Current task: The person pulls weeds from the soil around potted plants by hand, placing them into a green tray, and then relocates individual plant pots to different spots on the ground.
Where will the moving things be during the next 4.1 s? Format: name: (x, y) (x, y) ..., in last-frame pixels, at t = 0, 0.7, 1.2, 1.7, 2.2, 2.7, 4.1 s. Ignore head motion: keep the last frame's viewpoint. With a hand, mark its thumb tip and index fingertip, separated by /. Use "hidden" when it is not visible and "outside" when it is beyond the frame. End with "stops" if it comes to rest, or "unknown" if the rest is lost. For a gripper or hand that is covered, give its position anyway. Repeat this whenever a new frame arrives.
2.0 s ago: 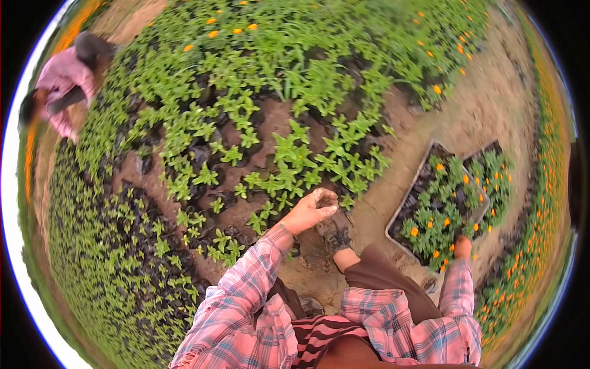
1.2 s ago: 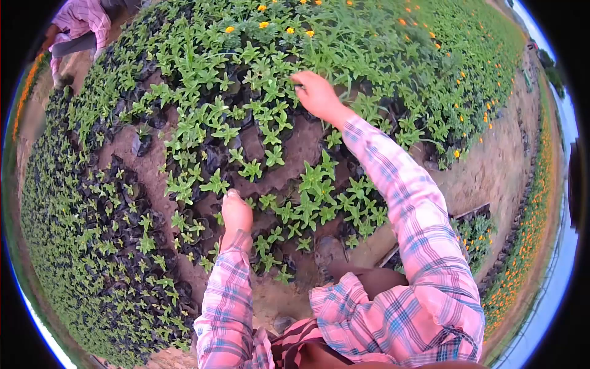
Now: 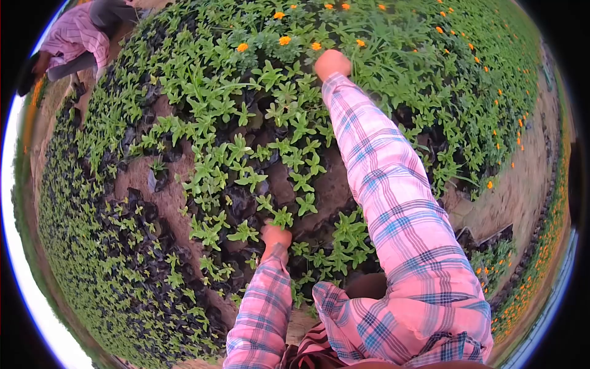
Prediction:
orange marigold in black bag pot: (316, 52) (325, 58) (328, 55) (470, 213) (484, 298) hidden hidden
orange marigold in black bag pot: (282, 47) (282, 47) (282, 47) (282, 47) (282, 47) (282, 47) (297, 57)
left hand: (282, 229)/(273, 220) (279, 229)/(274, 220) (279, 232)/(274, 220) (276, 221)/(274, 209) (271, 219)/(267, 209) (283, 224)/(274, 218) (288, 229)/(266, 220)
right hand: (325, 61)/(327, 62) (331, 67)/(332, 69) (330, 65)/(335, 68) (468, 203)/(469, 203) (489, 298)/(486, 301) (498, 228)/(503, 223) (275, 56)/(279, 59)

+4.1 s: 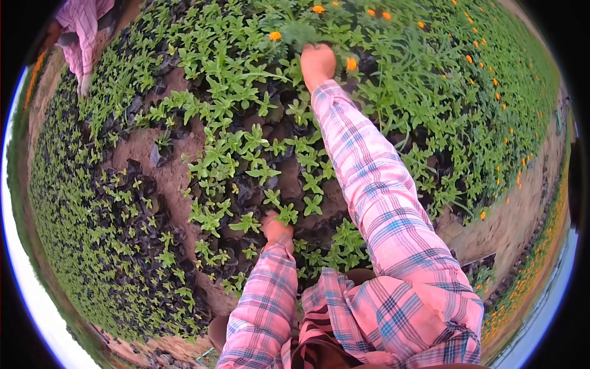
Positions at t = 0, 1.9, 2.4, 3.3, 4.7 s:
orange marigold in black bag pot: (330, 57) (448, 314) hidden hidden hidden
left hand: (287, 223)/(266, 211) (294, 262)/(292, 254) (237, 272)/(241, 267) (280, 219)/(277, 218) (283, 223)/(277, 218)
right hand: (307, 51)/(311, 54) (449, 312)/(450, 309) (456, 300)/(459, 301) (335, 99)/(336, 92) (287, 40)/(282, 36)

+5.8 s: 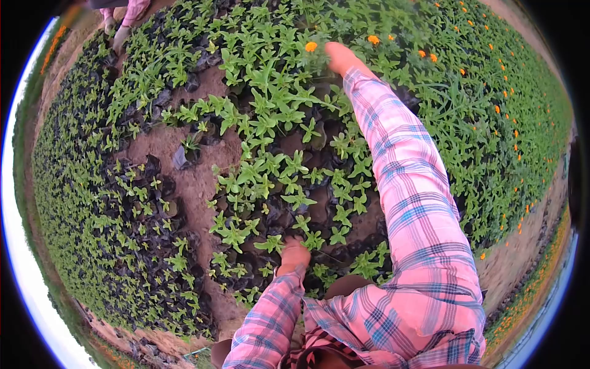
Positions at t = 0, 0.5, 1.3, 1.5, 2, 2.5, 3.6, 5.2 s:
orange marigold in black bag pot: (320, 63) (347, 104) (363, 339) (364, 347) (354, 366) outside (456, 337) hidden
long-stemmed weed: hidden hidden (311, 233) (323, 276) (339, 322) (299, 324) (337, 317) (205, 355)
left hand: (301, 245)/(296, 239) (303, 247)/(298, 237) (307, 243)/(302, 238) (335, 289)/(336, 286) (336, 327)/(343, 326) (316, 325)/(314, 326) (345, 320)/(345, 315) (213, 354)/(214, 352)
right hand: (329, 62)/(325, 55) (350, 87)/(350, 84) (368, 317)/(365, 318) (361, 333)/(361, 331) (348, 351)/(352, 347) (321, 358)/(324, 354) (458, 332)/(461, 329) (278, 317)/(271, 316)

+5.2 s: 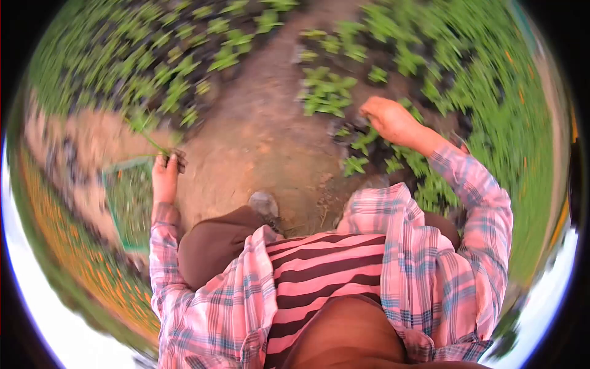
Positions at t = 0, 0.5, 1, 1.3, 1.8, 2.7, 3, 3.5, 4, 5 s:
leafy seedlings in black bag pots: (325, 94) (325, 94) (328, 92) (293, 103) (207, 140) stops
small seedlings in black bag pots: hidden hidden (306, 54) (306, 54) (306, 54) (299, 55) (242, 87) (237, 100) stops
seedling in black bag pot: hidden hidden hidden hidden (301, 42) (301, 42) (301, 42) (309, 41) (262, 60) (259, 68)
seedling in black bag pot: hidden hidden hidden hidden hidden hidden hidden (336, 35) (336, 35) (296, 29)
left hand: (175, 154)/(179, 151) (148, 232)/(138, 230) (249, 150)/(250, 144) (248, 151)/(252, 149) (193, 156)/(201, 147) (190, 155)/(201, 146) (189, 153)/(201, 144) (187, 153)/(197, 144) (189, 159)/(202, 151) (189, 162)/(201, 159)
right hand: (379, 120)/(369, 115) (330, 105)/(325, 101) (316, 122)/(316, 107) (285, 122)/(289, 116) (224, 139)/(220, 132) (287, 71)/(293, 69) (252, 99)/(252, 97) (316, 52)/(321, 39) (278, 65)/(275, 63) (314, 36)/(308, 34)

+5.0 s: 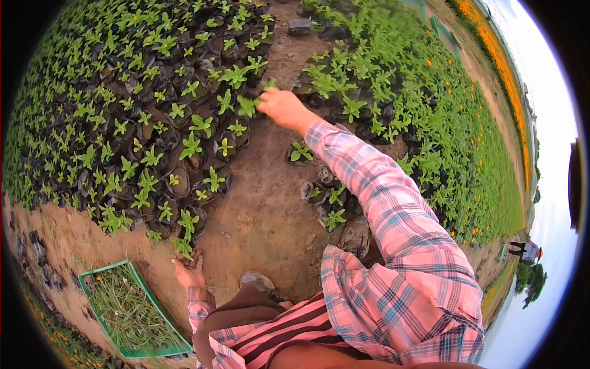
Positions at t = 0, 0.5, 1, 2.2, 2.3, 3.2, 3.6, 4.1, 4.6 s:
large seedling in black bag pot: (319, 89) (309, 85) (282, 60) (284, 67) stops
grassy weed sprig: hidden hidden hidden hidden hidden (267, 43) (276, 35) (272, 45) (272, 43)
left hand: (172, 258)/(184, 253) (188, 262)/(198, 260) (269, 170)/(260, 158) (264, 138)/(258, 139) (263, 137)/(256, 139) (268, 154)/(254, 142) (267, 161)/(251, 146) (273, 157)/(256, 138) (265, 162)/(250, 146)
right hand: (270, 108)/(264, 107) (308, 101)/(309, 93) (297, 74)/(293, 72) (296, 47)/(295, 47) (305, 37)/(305, 37) (277, 44)/(275, 42) (276, 36)/(274, 36) (280, 47)/(269, 43) (279, 48)/(269, 45)

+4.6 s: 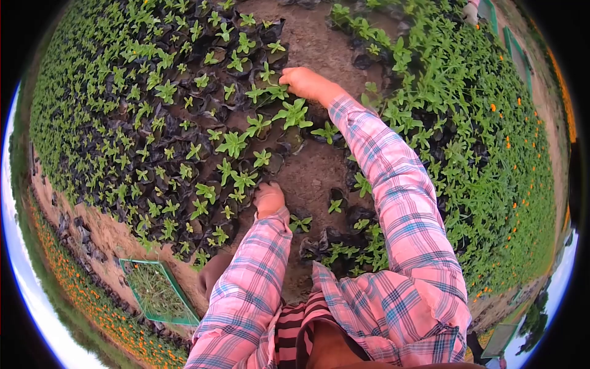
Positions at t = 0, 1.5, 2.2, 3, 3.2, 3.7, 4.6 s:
grassy weed sprig: (283, 85) (367, 47) (319, 60) (372, 46) (341, 42) (338, 40) (360, 40)
small seedling in black bag pot: (368, 54) (369, 54) (340, 57) (305, 63) stops
seedling in black bag pot: hidden (405, 38) (405, 38) (389, 48) (341, 37) (290, 34) (290, 34)
left hand: (278, 203)/(265, 186) (274, 183)/(264, 188) (275, 190)/(269, 186) (281, 200)/(266, 185) (276, 184)/(264, 188) (279, 188)/(266, 188) (273, 183)/(263, 189)
right hand: (291, 91)/(280, 87) (358, 53)/(361, 54) (331, 62)/(334, 58) (367, 55)/(370, 58) (339, 49)/(340, 49) (344, 44)/(348, 43) (361, 42)/(360, 44)

